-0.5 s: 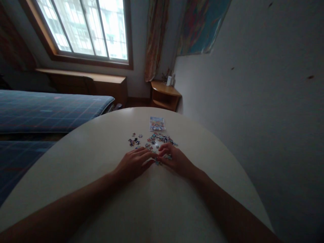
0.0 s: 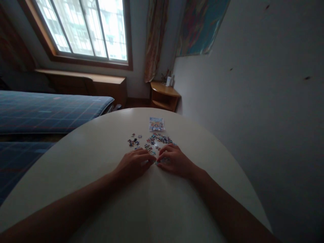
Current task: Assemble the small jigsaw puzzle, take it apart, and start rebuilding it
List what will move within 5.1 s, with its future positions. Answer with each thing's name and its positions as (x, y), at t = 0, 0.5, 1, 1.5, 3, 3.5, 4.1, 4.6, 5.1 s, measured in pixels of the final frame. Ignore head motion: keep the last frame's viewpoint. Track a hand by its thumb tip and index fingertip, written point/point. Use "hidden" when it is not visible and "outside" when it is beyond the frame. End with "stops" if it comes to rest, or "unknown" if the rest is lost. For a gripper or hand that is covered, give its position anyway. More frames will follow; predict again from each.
left hand: (150, 161)/(155, 161) (153, 167)/(154, 163) (151, 164)/(151, 165) (150, 163)/(152, 163) (149, 162)/(152, 163) (148, 162)/(152, 163) (140, 171)/(144, 173) (136, 178)/(144, 175) (140, 172)/(142, 171)
right hand: (159, 165)/(158, 162) (164, 165)/(164, 161) (177, 145)/(175, 143) (175, 144)/(173, 142) (173, 142)/(170, 139) (157, 135)/(162, 137) (163, 132)/(165, 135) (149, 168)/(151, 168) (152, 174)/(152, 169)

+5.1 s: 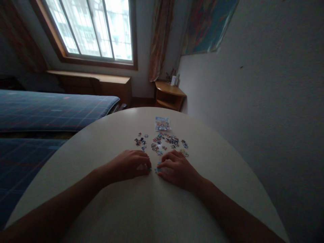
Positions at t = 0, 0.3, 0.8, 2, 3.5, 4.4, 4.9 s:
light blue edge puzzle piece: (170, 164) (170, 164) (170, 164) (170, 164) (163, 172) (166, 173) (167, 172)
light blue edge puzzle piece: (156, 171) (156, 171) (160, 172) (160, 172) (155, 178) hidden hidden
left hand: (147, 171)/(149, 171) (148, 171)/(152, 170) (152, 171)/(156, 167) (150, 173)/(152, 174) (150, 186)/(152, 187) (154, 184)/(165, 180) (155, 190)/(166, 184)
right hand: (159, 174)/(159, 169) (159, 174)/(159, 169) (176, 160)/(175, 155) (177, 169)/(177, 163) (165, 175)/(162, 171) (167, 177)/(167, 172) (171, 167)/(163, 161)

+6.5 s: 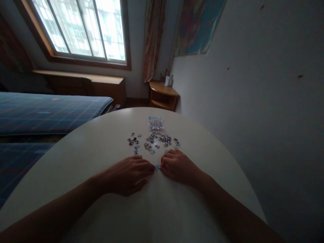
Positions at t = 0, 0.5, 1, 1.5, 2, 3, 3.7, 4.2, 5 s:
light blue puzzle piece: hidden hidden hidden hidden hidden (173, 163) (159, 166) (162, 177) (162, 177)
light blue edge puzzle piece: (160, 167) (161, 166) (162, 165) (161, 163) (161, 162) (161, 160) stops
left hand: (147, 181)/(156, 175) (146, 180)/(156, 173) (150, 183)/(161, 171) (150, 178)/(159, 167) (150, 178)/(160, 167) (149, 178)/(160, 166) (153, 168)/(156, 166) (153, 171)/(158, 168) (153, 176)/(161, 168)
right hand: (162, 168)/(163, 168) (162, 166)/(163, 169) (172, 167)/(171, 160) (169, 165)/(167, 163) (176, 164)/(173, 157) (180, 164)/(179, 161) (165, 168)/(163, 165) (168, 171)/(162, 167) (176, 153)/(175, 151)

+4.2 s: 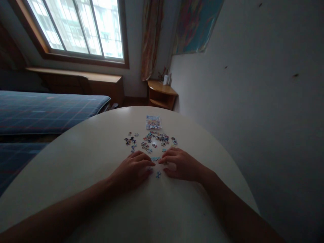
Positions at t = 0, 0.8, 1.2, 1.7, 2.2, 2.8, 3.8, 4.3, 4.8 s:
light blue edge puzzle piece: (164, 151) (164, 151) (164, 152) (162, 158) stops
left hand: (150, 170)/(156, 167) (150, 175)/(158, 167) (151, 175)/(158, 166) (151, 175)/(158, 166) (150, 173)/(158, 164) (149, 175)/(159, 164) (150, 176)/(159, 165) (148, 173)/(157, 165) (150, 174)/(155, 174)
right hand: (165, 170)/(159, 166) (174, 152)/(173, 150) (165, 153)/(164, 150) (163, 161)/(162, 157) (166, 159)/(164, 156) (166, 165)/(166, 164) (166, 162)/(165, 164) (182, 145)/(181, 145) (177, 145)/(174, 142)

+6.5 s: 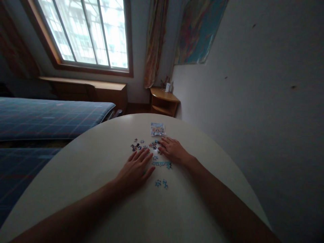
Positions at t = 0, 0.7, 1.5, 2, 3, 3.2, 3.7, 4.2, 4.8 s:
blue patterned puzzle piece: hidden hidden hidden hidden (157, 143) (157, 142) (149, 190) stops
left hand: (153, 167)/(153, 154) (153, 167)/(152, 155) (151, 165)/(150, 153) (150, 164)/(150, 153) (133, 152)/(135, 143) (133, 150)/(134, 143) (134, 149)/(135, 143) (138, 150)/(135, 143) (145, 162)/(145, 162)
right hand: (159, 148)/(158, 141) (155, 155)/(153, 146) (155, 144)/(155, 145) (157, 140)/(155, 138) (156, 146)/(157, 144) (157, 144)/(158, 143) (152, 188)/(150, 190) (163, 147)/(162, 146) (170, 160)/(169, 159)

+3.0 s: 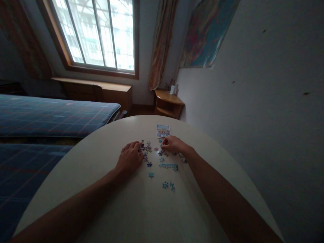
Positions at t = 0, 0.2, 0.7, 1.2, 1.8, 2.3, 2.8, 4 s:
blue patterned puzzle piece: (163, 145) (163, 144) (156, 191) (156, 190) (156, 190) (157, 188) stops
left hand: (140, 153)/(142, 144) (140, 151)/(141, 144) (141, 150)/(141, 144) (145, 151)/(142, 144) (152, 163)/(152, 163) (156, 187)/(154, 187) (152, 175)/(153, 177) (152, 171)/(154, 170)
right hand: (162, 148)/(163, 146) (163, 146)/(164, 145) (159, 190)/(157, 191) (169, 149)/(168, 148) (177, 162)/(176, 161) (172, 193)/(168, 189) (178, 169)/(177, 164) (173, 173)/(166, 164)

